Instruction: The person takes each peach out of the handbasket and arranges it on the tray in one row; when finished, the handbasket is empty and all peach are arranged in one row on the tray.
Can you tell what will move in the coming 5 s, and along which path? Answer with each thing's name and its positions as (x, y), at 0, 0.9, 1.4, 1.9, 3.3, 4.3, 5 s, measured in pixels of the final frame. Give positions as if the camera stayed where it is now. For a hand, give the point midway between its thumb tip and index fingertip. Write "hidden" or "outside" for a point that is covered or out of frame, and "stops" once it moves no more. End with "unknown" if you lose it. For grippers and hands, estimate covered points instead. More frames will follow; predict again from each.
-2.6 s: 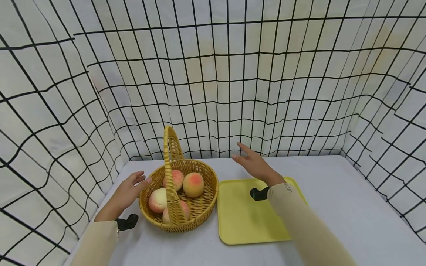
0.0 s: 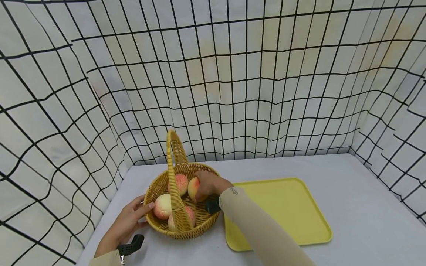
smooth yellow peach with red blush: (197, 189) (196, 188) (198, 184) (202, 180) (229, 174) (234, 189) (233, 196)
right hand: (186, 187) (185, 187) (186, 183) (190, 176) (216, 170) (222, 185) (222, 192)

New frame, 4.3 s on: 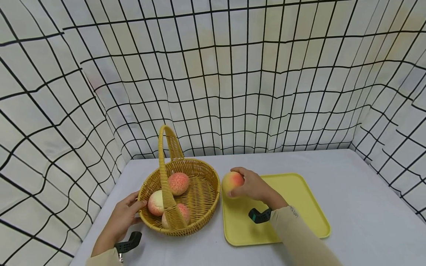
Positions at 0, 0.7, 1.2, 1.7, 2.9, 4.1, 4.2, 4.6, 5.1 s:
smooth yellow peach with red blush: (233, 185) (232, 192) (232, 193) (232, 194) stops
right hand: (220, 181) (221, 188) (220, 190) stops

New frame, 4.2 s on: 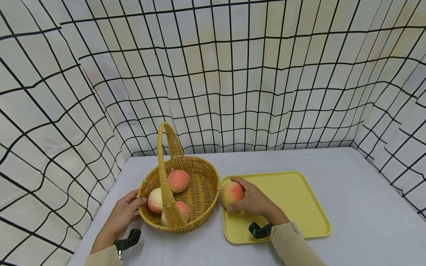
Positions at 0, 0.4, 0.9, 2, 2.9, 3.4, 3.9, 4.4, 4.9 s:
right hand: (220, 191) (221, 191) (221, 191) (225, 188) (227, 182) (219, 166) (199, 157) (183, 155) (171, 162)

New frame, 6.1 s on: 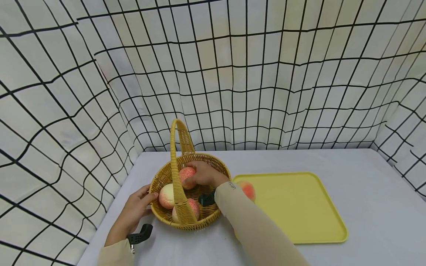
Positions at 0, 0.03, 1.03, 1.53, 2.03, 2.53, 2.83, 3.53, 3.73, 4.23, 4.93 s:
speckled red-pink peach: (189, 177) (189, 177) (192, 179) (193, 180) (194, 178) (198, 170) (204, 167) (235, 164) (243, 165) (259, 170) (265, 178)
right hand: (177, 172) (177, 173) (181, 175) (182, 177) (183, 175) (188, 167) (194, 164) (224, 161) (232, 162) (249, 166) (255, 174)

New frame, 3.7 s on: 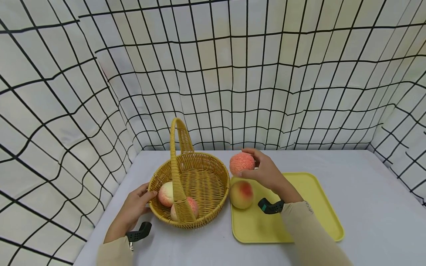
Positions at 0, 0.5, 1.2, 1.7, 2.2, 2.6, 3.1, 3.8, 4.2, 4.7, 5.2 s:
speckled red-pink peach: (242, 165) (257, 170) (264, 177) (266, 181) (267, 186) (266, 188) (266, 191) stops
right hand: (231, 161) (247, 165) (254, 173) (255, 177) (256, 181) (255, 183) (255, 186) stops

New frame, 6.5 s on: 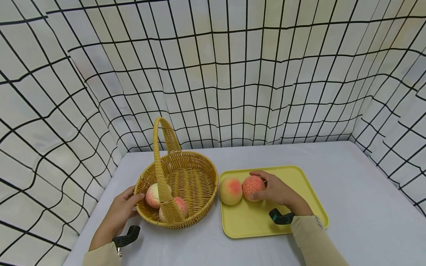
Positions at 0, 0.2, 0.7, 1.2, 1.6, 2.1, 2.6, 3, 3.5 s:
right hand: (242, 183) (241, 183) (241, 184) (241, 183) (242, 182) (243, 178) (234, 165) (203, 163) (170, 181)

